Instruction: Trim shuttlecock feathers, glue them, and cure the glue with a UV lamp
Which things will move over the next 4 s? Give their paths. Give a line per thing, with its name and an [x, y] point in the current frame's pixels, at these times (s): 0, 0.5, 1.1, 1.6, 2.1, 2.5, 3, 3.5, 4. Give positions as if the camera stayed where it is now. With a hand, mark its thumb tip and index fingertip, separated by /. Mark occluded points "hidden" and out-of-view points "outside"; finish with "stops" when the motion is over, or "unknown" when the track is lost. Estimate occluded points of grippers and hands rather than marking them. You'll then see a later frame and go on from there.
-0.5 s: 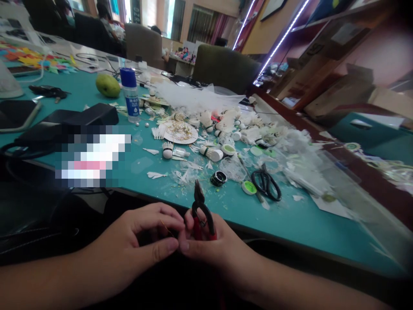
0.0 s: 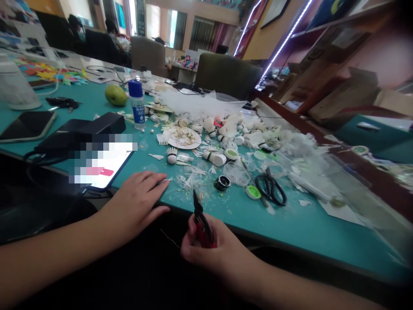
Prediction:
red-handled pliers: [203, 227] [204, 224] [203, 228] [204, 230] [208, 227] [207, 226] [209, 221] [207, 228] [215, 221]
small trimmed white feather: [165, 180] [165, 197] [174, 228] [175, 239] [181, 245] [181, 244] [177, 235] [177, 238] [184, 226]
thin gold wire: [171, 239] [173, 236] hidden hidden hidden hidden [183, 232] [186, 233] hidden
left hand: [168, 202]/[171, 184] [160, 198]/[171, 200] [180, 231]/[187, 215] [176, 239]/[182, 249] [167, 231]/[187, 242] [167, 230]/[188, 241] [167, 224]/[183, 231] [166, 229]/[186, 230] [181, 256]/[181, 258]
right hand: [177, 259]/[193, 236] [181, 249]/[194, 233] [181, 251]/[192, 235] [183, 255]/[191, 237] [186, 253]/[192, 237] [184, 254]/[191, 235] [186, 243]/[193, 228] [178, 260]/[192, 231] [184, 242]/[198, 224]

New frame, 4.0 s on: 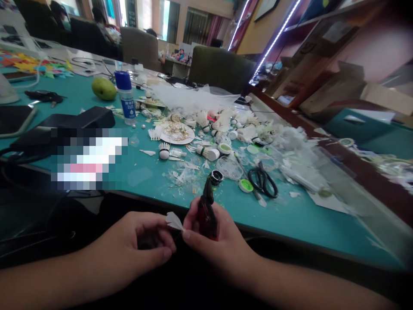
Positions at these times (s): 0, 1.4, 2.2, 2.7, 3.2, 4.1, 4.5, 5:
red-handled pliers: [206, 215] [202, 227] [198, 229] [199, 224] [197, 232] [197, 229] [197, 228] [204, 231]
small trimmed white feather: [174, 221] [168, 232] [165, 238] [164, 234] [163, 245] [165, 238] [165, 236] [155, 210]
left hand: [173, 251]/[173, 253] [184, 243]/[175, 242] [180, 248]/[174, 244] [182, 240]/[173, 245] [178, 249]/[172, 257] [181, 244]/[180, 248] [181, 239]/[178, 246] [171, 214]/[169, 220]
right hand: [175, 238]/[189, 219] [171, 257]/[183, 228] [168, 261]/[181, 232] [167, 257]/[179, 224] [174, 259]/[178, 231] [175, 254]/[179, 229] [171, 254]/[179, 228] [206, 251]/[184, 270]

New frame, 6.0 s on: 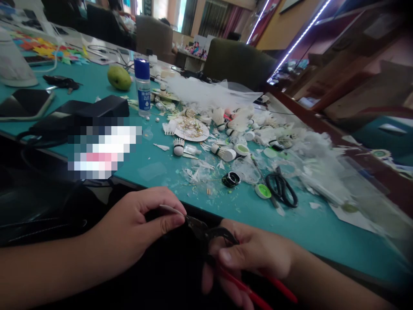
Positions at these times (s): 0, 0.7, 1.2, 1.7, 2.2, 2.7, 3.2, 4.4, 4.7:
red-handled pliers: [221, 245] [220, 246] [219, 247] [220, 243] [218, 246] [233, 223] [229, 228] [228, 240] [223, 236]
small trimmed white feather: [171, 209] [172, 216] [173, 215] [173, 213] [171, 217] [180, 222] [183, 231] [168, 219] [169, 223]
left hand: [186, 215]/[185, 224] [181, 218]/[186, 231] [181, 220]/[184, 233] [184, 217]/[185, 226] [183, 218]/[187, 230] [193, 226]/[196, 235] [202, 235]/[198, 239] [183, 216]/[183, 226] [180, 220]/[184, 231]
right hand: [217, 247]/[206, 293] [220, 248]/[209, 289] [214, 254]/[206, 285] [205, 254]/[222, 267] [212, 257]/[218, 262] [205, 235]/[203, 230] [199, 234]/[199, 224] [222, 241]/[214, 224] [221, 237]/[214, 221]

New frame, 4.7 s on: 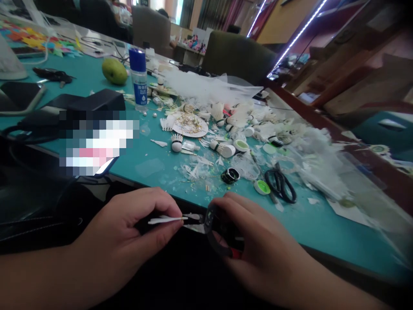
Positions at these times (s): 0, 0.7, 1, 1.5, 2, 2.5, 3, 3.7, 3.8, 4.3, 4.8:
red-handled pliers: [221, 232] [219, 231] [219, 232] [217, 230] [217, 228] [219, 230] [218, 230] [218, 229] [218, 229] [227, 222] [239, 229]
small trimmed white feather: [166, 220] [167, 220] [167, 220] [166, 218] [168, 211] [169, 214] [169, 215] [169, 217] [169, 217] [170, 209] [189, 239]
left hand: [178, 217]/[182, 228] [181, 217]/[182, 228] [179, 218]/[182, 231] [176, 216]/[180, 227] [180, 214]/[184, 223] [181, 217]/[184, 233] [179, 216]/[184, 232] [180, 218]/[185, 235] [180, 216]/[185, 235] [181, 214]/[176, 234] [204, 244]/[194, 269]
right hand: [220, 233]/[212, 217] [219, 234]/[210, 222] [219, 236]/[213, 226] [220, 237]/[211, 227] [219, 233]/[209, 221] [220, 238]/[216, 233] [220, 237]/[218, 236] [221, 236]/[222, 237] [221, 236]/[223, 236] [215, 229]/[219, 227] [204, 245]/[212, 236]

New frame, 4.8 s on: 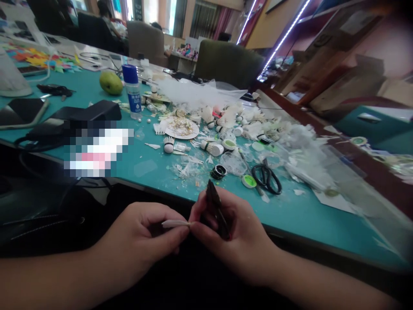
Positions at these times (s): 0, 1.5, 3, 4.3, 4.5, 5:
red-handled pliers: [217, 213] [215, 189] [215, 191] stops
small trimmed white feather: [176, 224] [181, 172] [178, 173] [178, 177] stops
left hand: [188, 227]/[180, 248] [189, 172]/[190, 179] [185, 174]/[186, 180] [185, 180]/[185, 186] stops
right hand: [188, 228]/[195, 219] [216, 193]/[210, 181] [216, 192]/[211, 178] [214, 196]/[207, 188] stops

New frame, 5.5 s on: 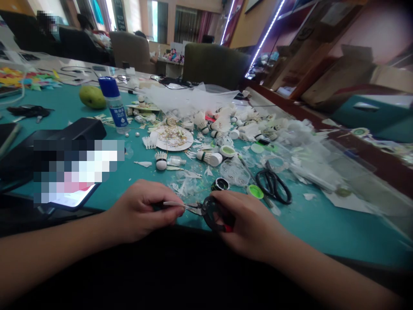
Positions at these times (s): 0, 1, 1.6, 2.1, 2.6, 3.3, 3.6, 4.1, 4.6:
red-handled pliers: [217, 214] [217, 215] [215, 214] [219, 216] [222, 226] [221, 224] [230, 216] [240, 267] [257, 251]
small trimmed white feather: [174, 203] [175, 205] [175, 203] [177, 199] [176, 205] [173, 201] [172, 196] [203, 259] [225, 264]
thin gold wire: hidden hidden hidden hidden [169, 232] [188, 240] [181, 239] outside outside
left hand: [181, 209]/[181, 217] [182, 210]/[181, 217] [181, 209]/[182, 216] [174, 207]/[188, 214] [183, 217]/[190, 218] [184, 213]/[190, 211] [183, 209]/[183, 212] [201, 288]/[195, 288] [219, 303]/outside
right hand: [220, 218]/[210, 207] [220, 218]/[209, 206] [222, 220]/[218, 217] [222, 224]/[225, 225] [226, 240]/[225, 241] [218, 235]/[219, 236] [217, 226]/[224, 222] [214, 274]/[209, 248] [221, 278]/[226, 253]

